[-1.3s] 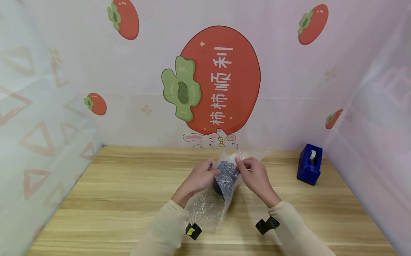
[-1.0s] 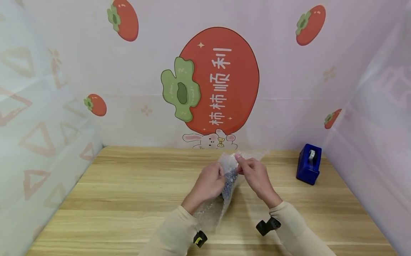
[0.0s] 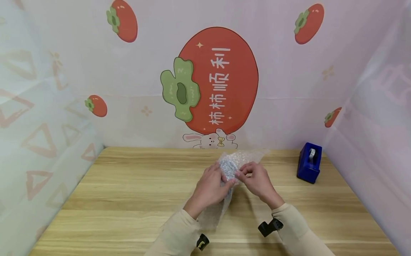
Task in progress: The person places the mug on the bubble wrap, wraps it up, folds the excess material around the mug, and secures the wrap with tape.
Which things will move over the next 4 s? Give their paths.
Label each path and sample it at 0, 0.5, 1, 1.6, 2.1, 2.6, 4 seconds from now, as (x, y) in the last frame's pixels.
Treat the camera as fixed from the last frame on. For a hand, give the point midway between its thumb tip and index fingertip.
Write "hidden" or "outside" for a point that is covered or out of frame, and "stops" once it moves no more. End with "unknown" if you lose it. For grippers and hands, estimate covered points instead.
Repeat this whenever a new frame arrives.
left hand: (227, 184) (226, 169) (226, 170) (223, 170) stops
right hand: (235, 178) (236, 181) (237, 182) (238, 174) (233, 175) (227, 172) (235, 170)

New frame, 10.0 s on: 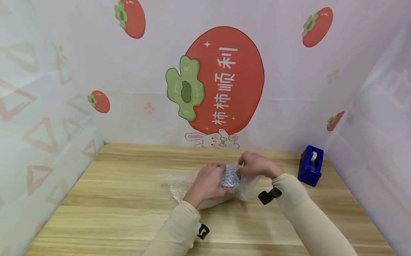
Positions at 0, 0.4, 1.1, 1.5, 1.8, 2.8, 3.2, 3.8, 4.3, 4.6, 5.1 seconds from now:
left hand: (226, 179) (226, 179) (226, 178) (227, 178) (226, 177) (226, 180) (226, 178) (224, 178) (223, 189) (218, 190) (230, 190)
right hand: (235, 173) (240, 160) (237, 174) (237, 168) (234, 173) (230, 182) (229, 182) (229, 165) (231, 169) (234, 176) (241, 184)

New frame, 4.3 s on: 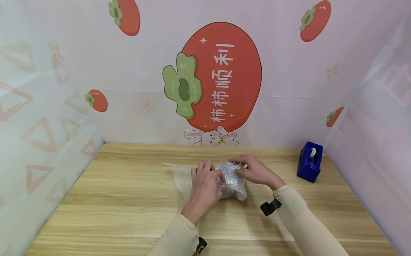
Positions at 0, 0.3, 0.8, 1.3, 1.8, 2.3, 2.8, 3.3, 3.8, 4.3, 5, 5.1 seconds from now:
clear bubble wrap sheet: (225, 181) (225, 179) (227, 178) (231, 181) (231, 184) (232, 185) stops
right hand: (229, 167) (233, 173) (239, 181) (239, 192) (233, 196) (230, 177) (228, 181) (233, 177) (240, 174) (240, 178) (236, 173) (235, 173)

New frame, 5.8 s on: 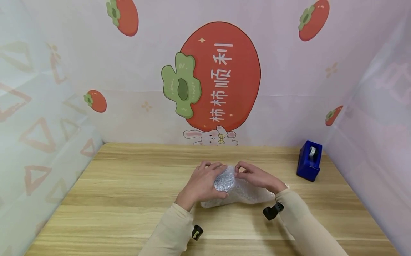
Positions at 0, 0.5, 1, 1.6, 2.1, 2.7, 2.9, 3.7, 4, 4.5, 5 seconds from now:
right hand: (232, 175) (235, 177) (239, 182) (236, 182) (237, 182) (231, 176) (230, 175) (227, 172) (228, 173) (232, 172) (236, 173)

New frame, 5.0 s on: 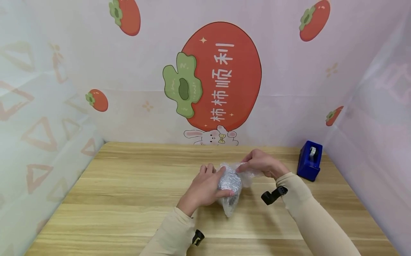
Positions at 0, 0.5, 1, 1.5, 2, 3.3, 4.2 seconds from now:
right hand: (236, 172) (236, 173) (238, 168) (237, 173) (231, 183) (227, 188) (231, 185)

